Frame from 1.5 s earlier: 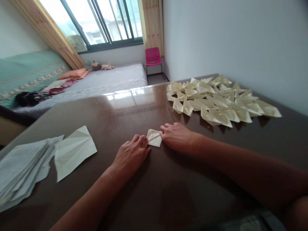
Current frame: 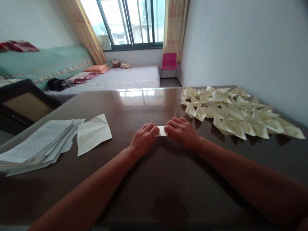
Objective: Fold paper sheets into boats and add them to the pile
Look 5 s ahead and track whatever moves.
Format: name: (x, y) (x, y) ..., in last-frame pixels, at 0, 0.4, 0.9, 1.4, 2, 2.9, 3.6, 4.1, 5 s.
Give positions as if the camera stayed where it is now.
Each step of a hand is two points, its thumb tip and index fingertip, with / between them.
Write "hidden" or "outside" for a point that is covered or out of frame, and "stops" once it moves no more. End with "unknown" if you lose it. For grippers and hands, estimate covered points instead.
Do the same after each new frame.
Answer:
cream folded paper boat: (162, 131) (159, 134) (159, 133) (159, 134) (157, 133) (157, 131) (160, 134) (160, 135) (158, 137)
left hand: (156, 136)/(158, 135) (152, 138)/(155, 140) (153, 132)/(154, 132) (154, 135)/(160, 131) (150, 143)/(150, 145) (153, 132)/(158, 128) (158, 137)/(164, 124) (156, 135)/(157, 132) (153, 140)/(157, 141)
right hand: (166, 132)/(166, 132) (165, 139)/(164, 139) (164, 132)/(164, 133) (165, 134)/(161, 133) (171, 142)/(168, 141) (162, 134)/(157, 128) (161, 136)/(159, 131) (163, 134)/(161, 130) (168, 140)/(161, 141)

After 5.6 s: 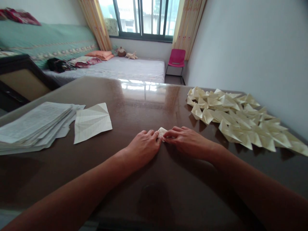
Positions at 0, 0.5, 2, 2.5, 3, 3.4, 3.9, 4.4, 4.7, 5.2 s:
cream folded paper boat: (162, 133) (163, 135) (166, 135) (166, 133) (167, 122) (165, 125) (164, 122) (172, 136) (167, 135) (169, 128)
left hand: (158, 144)/(163, 140) (161, 143)/(165, 135) (163, 132)/(162, 132) (160, 129)/(160, 129) (158, 122)/(153, 122) (164, 133)/(160, 125) (161, 127)/(153, 129) (167, 139)/(166, 143) (166, 138)/(161, 139) (164, 135)/(158, 138)
right hand: (173, 145)/(164, 142) (169, 140)/(162, 132) (168, 133)/(167, 132) (171, 129)/(172, 129) (180, 114)/(182, 116) (175, 121)/(177, 122) (179, 120)/(179, 120) (170, 135)/(168, 133) (170, 132)/(169, 132) (170, 137)/(170, 132)

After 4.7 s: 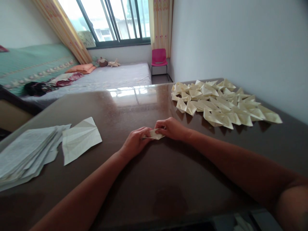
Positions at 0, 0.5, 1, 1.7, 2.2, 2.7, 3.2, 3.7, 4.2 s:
cream folded paper boat: (155, 135) (155, 127) (151, 127) (153, 132) (153, 132) (152, 131) stops
left hand: (154, 138)/(150, 140) (152, 136)/(147, 140) (150, 136)/(144, 139) (152, 136)/(147, 140) (152, 137)/(147, 141) (151, 133)/(146, 136) (152, 135)/(151, 139) (152, 135)/(150, 140) (142, 136)/(141, 136)
right hand: (157, 131)/(156, 132) (156, 136)/(157, 131) (162, 135)/(154, 120) (158, 134)/(160, 134) (158, 135)/(157, 134) (156, 132)/(161, 131) (156, 134)/(155, 127) (156, 134)/(156, 134) (162, 129)/(162, 125)

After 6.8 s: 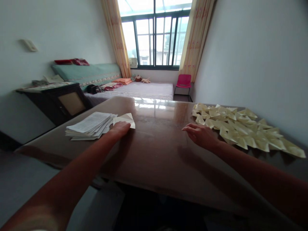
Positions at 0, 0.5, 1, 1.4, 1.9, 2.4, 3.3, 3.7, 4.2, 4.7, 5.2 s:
creased cream paper sheet: (125, 121) (169, 135) (167, 128) (168, 129) (168, 129) (168, 129) (169, 127) (170, 128) (171, 132) (170, 129) (169, 128)
left hand: (133, 127)/(132, 128) (170, 145)/(174, 141) (163, 130)/(163, 123) (161, 128)/(163, 122) (162, 127)/(165, 123) (170, 141)/(173, 134) (163, 134)/(166, 132) (166, 134)/(168, 133) (161, 135)/(168, 136) (158, 134)/(165, 136) (160, 131)/(164, 131)
right hand: (189, 132)/(184, 131) (180, 140)/(173, 139) (176, 133)/(178, 136) (176, 131)/(176, 122) (176, 130)/(173, 128) (176, 130)/(174, 127) (177, 135)/(176, 134) (174, 136)/(174, 137) (178, 135)/(174, 137) (175, 128)/(179, 132) (175, 129)/(178, 131)

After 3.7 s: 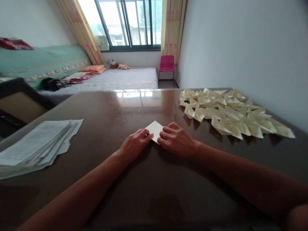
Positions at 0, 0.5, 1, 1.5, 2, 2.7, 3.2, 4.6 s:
creased cream paper sheet: (155, 132) (157, 137) (155, 131) (154, 131) (156, 130) (157, 130) (157, 131) (164, 136)
left hand: (151, 139)/(153, 136) (144, 143)/(154, 141) (140, 142)/(149, 141) (142, 137)/(149, 136) (158, 152)/(159, 135) (158, 152)/(159, 136) (151, 145)/(152, 140) (154, 143)/(160, 140)
right hand: (162, 142)/(161, 142) (166, 140)/(162, 141) (162, 128)/(167, 132) (161, 129)/(165, 131) (162, 128)/(166, 130) (156, 148)/(155, 134) (160, 148)/(165, 133) (165, 123)/(164, 115)

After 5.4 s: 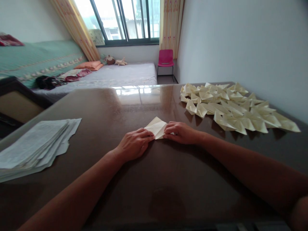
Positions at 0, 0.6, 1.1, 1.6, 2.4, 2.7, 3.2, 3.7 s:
left hand: (147, 142)/(156, 140) (149, 141)/(154, 140) (152, 142)/(158, 138) (152, 143)/(159, 137) (149, 137)/(152, 131) (144, 135)/(151, 130) (145, 134)/(151, 130) (155, 147)/(158, 142)
right hand: (165, 137)/(166, 140) (162, 131)/(168, 133) (162, 130)/(168, 133) (165, 138)/(163, 136) (166, 137)/(163, 136) (166, 132)/(162, 130) (165, 131)/(161, 128) (165, 136)/(162, 135)

